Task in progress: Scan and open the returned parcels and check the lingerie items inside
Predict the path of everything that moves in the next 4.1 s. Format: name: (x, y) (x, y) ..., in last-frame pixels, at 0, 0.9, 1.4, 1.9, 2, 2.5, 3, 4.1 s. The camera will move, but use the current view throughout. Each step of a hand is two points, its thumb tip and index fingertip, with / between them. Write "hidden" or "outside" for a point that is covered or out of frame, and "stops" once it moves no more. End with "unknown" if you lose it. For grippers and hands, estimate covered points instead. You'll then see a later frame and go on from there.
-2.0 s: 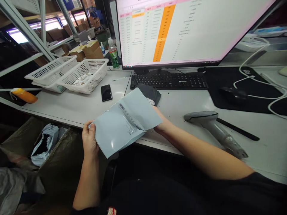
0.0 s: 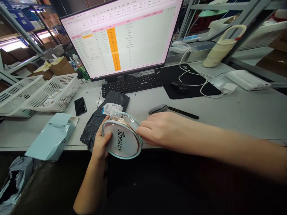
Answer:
clear oval zip pouch with beige bra: (122, 136) (117, 122) (121, 126) (122, 127) (121, 126) (120, 126) (122, 124) (120, 128)
left hand: (110, 131)/(107, 118) (113, 121)/(118, 118) (109, 124)/(117, 119) unknown
right hand: (141, 130)/(146, 138) (127, 141)/(127, 139) (138, 125)/(134, 120) (132, 137)/(125, 123) (131, 130)/(129, 126) (128, 123)/(133, 127) (137, 120)/(138, 126) (146, 126)/(151, 130)

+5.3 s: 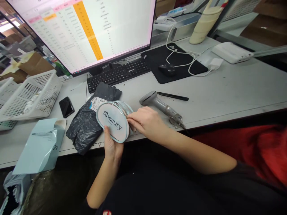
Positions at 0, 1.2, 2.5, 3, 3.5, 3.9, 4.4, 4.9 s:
clear oval zip pouch with beige bra: (114, 121) (106, 109) (109, 114) (116, 120) (131, 157) (117, 120) (120, 126) (122, 126)
left hand: (107, 124)/(110, 117) (104, 118)/(107, 112) (107, 121)/(111, 114) (113, 124)/(116, 117) (131, 156)/(120, 130) (113, 128)/(115, 120) (113, 128)/(108, 114) (123, 131)/(125, 121)
right hand: (127, 120)/(129, 123) (130, 126)/(129, 126) (123, 126)/(120, 116) (130, 121)/(128, 123) (128, 129)/(130, 132) (123, 122)/(126, 126) (123, 120)/(127, 122) (125, 121)/(129, 124)

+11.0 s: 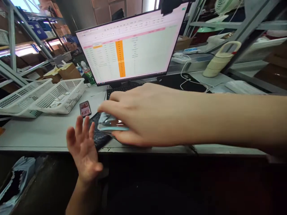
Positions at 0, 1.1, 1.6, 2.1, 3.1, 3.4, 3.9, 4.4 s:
light blue cardboard box: hidden (147, 129) (145, 133) (135, 138) (142, 132) (139, 130) (123, 129) (118, 129)
clear oval zip pouch with beige bra: (114, 121) (102, 139) (114, 129) (131, 116) (137, 126) (137, 118) (123, 125) (123, 128)
left hand: (101, 161)/(73, 125) (106, 119)/(100, 111) unknown
right hand: (114, 138)/(107, 119) (147, 134)/(151, 131) (158, 138)/(162, 134) (158, 133)/(161, 132) (163, 131)/(167, 132) (157, 126)/(152, 127) (144, 135)/(132, 134) (141, 156)/(139, 142)

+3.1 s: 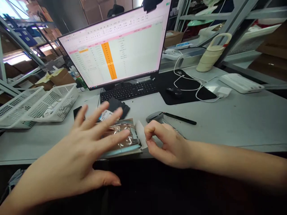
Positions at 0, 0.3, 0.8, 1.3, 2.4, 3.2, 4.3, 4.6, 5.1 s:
light blue cardboard box: (126, 142) (123, 140) (107, 139) (102, 140) (119, 144) (120, 141) stops
clear oval zip pouch with beige bra: (119, 137) (121, 126) (107, 135) (109, 137) hidden hidden hidden hidden hidden
black computer mouse: (174, 92) (174, 92) (174, 92) (174, 92) hidden (179, 90) stops
left hand: (120, 174)/(132, 132) (120, 150)/(135, 130) (98, 156)/(109, 143) (77, 156)/(72, 124) (106, 153)/(108, 140) (103, 149)/(104, 143) stops
right hand: (149, 139)/(151, 142) (142, 134)/(136, 136) (127, 145)/(117, 144) (127, 168)/(125, 152) (161, 84)/(155, 79) (172, 90)/(172, 86) (172, 90)/(172, 87) (171, 90)/(171, 87) (170, 90)/(170, 88)

